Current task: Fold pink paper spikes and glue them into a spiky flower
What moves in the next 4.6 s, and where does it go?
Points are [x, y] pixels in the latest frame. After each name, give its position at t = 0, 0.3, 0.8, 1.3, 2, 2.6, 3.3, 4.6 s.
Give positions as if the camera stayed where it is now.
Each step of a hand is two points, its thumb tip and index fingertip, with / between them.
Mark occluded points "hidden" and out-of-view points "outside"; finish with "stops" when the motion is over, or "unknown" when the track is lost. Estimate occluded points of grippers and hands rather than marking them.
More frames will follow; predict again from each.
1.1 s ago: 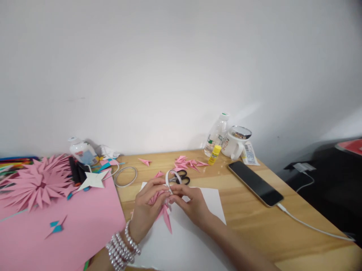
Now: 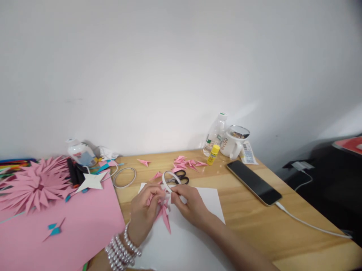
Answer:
white tape roll: [172, 184] [174, 182] [175, 184] [185, 187] [187, 185] stops
folded pink paper spike: [157, 175] [157, 175] [157, 175] [157, 175] [157, 175] [157, 175] [156, 176] [157, 184]
short white tape strip: hidden hidden hidden [161, 182] [170, 184] [172, 176] [170, 175] [169, 176]
left hand: [159, 192]/[163, 195] [163, 195]/[160, 187] [168, 195]/[165, 194] [155, 181]/[154, 179] [159, 187]/[161, 181] [151, 181]/[149, 180] [152, 179]/[151, 179] [162, 185]/[162, 192]
right hand: [174, 195]/[172, 204] [176, 193]/[173, 202] [178, 192]/[180, 206] [183, 180]/[185, 190] [176, 188]/[178, 193] [176, 186]/[176, 184] [173, 190]/[173, 183] [174, 187]/[174, 183]

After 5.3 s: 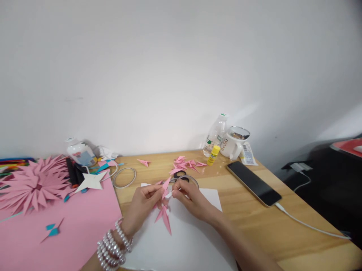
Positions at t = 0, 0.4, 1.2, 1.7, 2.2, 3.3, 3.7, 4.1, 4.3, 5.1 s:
folded pink paper spike: [166, 186] [170, 188] [170, 189] [170, 190] [170, 190] [171, 190] [170, 190] [171, 192] [170, 201] [174, 209]
short white tape strip: [169, 194] [169, 196] [169, 197] [170, 197] [171, 196] [170, 198] [170, 197] [172, 197] [172, 202] hidden
left hand: [166, 189]/[167, 200] [169, 192]/[170, 202] [169, 193]/[171, 200] [169, 193]/[171, 202] [169, 194]/[171, 202] [169, 194]/[173, 201] [169, 196]/[173, 196] [170, 197]/[172, 199] [167, 197]/[170, 204] [166, 209]/[175, 206]
right hand: [174, 191]/[178, 197] [174, 195]/[180, 200] [173, 193]/[178, 198] [173, 195]/[178, 199] [174, 193]/[178, 198] [173, 194]/[177, 198] [173, 193]/[177, 198] [176, 192]/[175, 201] [174, 197]/[175, 203] [176, 203]/[179, 207]

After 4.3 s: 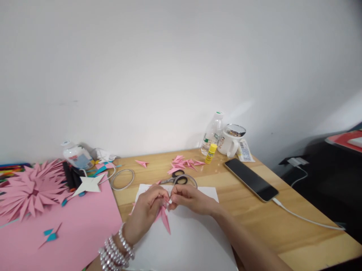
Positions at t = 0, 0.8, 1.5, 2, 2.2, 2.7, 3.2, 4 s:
folded pink paper spike: [166, 202] [169, 211] [170, 205] [170, 203] [170, 202] [171, 194] [167, 195] [150, 187]
left hand: [164, 197]/[168, 204] [163, 210]/[172, 206] [161, 208]/[170, 199] [161, 209]/[172, 199] [160, 210]/[172, 199] [165, 201]/[169, 193] [168, 201]/[170, 192] [151, 185]/[151, 181]
right hand: [172, 197]/[173, 203] [174, 203]/[177, 207] [175, 193]/[172, 187] [173, 195]/[174, 195] [173, 194]/[174, 195] [173, 190]/[171, 187] [170, 194]/[171, 194] [183, 195]/[182, 195]

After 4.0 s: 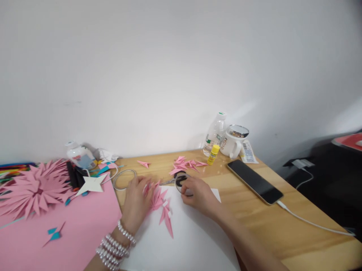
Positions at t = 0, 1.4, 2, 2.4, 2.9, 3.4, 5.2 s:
white tape roll: [184, 184] [171, 184] [172, 180] [173, 182] [180, 188] [187, 195] [191, 198]
left hand: [154, 186]/[154, 181] [164, 193]/[164, 193] [161, 191]/[161, 196] [165, 194]/[165, 199] [157, 184]/[156, 188] [163, 189]/[161, 193] unknown
right hand: [185, 196]/[184, 196] [171, 203]/[170, 204] [178, 191]/[175, 193] [179, 188]/[182, 198] [182, 181]/[190, 190] [175, 189]/[176, 192] [177, 188]/[177, 181]

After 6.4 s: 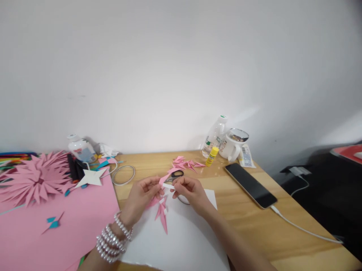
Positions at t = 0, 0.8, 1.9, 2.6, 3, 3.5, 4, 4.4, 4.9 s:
folded pink paper spike: [166, 178] [173, 184] [175, 184] [176, 183] [176, 184] [168, 182] [170, 183] stops
short white tape strip: [168, 186] [169, 194] [171, 190] stops
left hand: [164, 184]/[166, 181] [169, 193]/[172, 188] [173, 193]/[177, 187] [170, 194]/[174, 185] [166, 193]/[172, 185] [162, 190]/[165, 183] [163, 192]/[166, 183] [164, 193]/[168, 186] [169, 190]/[170, 188]
right hand: [175, 184]/[178, 190] [175, 193]/[180, 194] [174, 188]/[180, 189] stops

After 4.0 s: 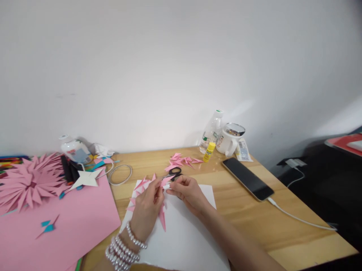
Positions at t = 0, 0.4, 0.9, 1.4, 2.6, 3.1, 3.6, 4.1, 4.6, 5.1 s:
folded pink paper spike: [167, 181] [168, 181] [169, 182] [165, 182] [164, 183] [164, 185] [162, 188] [166, 186] [164, 187] [159, 188]
left hand: [160, 191]/[163, 181] [161, 192]/[165, 184] [165, 188]/[166, 185] [167, 190]/[166, 191] [168, 186]/[167, 180] [171, 189]/[169, 181] [169, 190]/[171, 180] [171, 188]/[173, 185] [169, 188]/[168, 191] [165, 184]/[164, 191]
right hand: [171, 185]/[177, 188] [170, 185]/[176, 189] [170, 185]/[176, 187] [171, 184]/[172, 184] [172, 185]/[168, 189] [172, 183]/[170, 185] [172, 185]/[170, 187] [171, 184]/[170, 183] [169, 188]/[169, 190] [174, 186]/[172, 190]

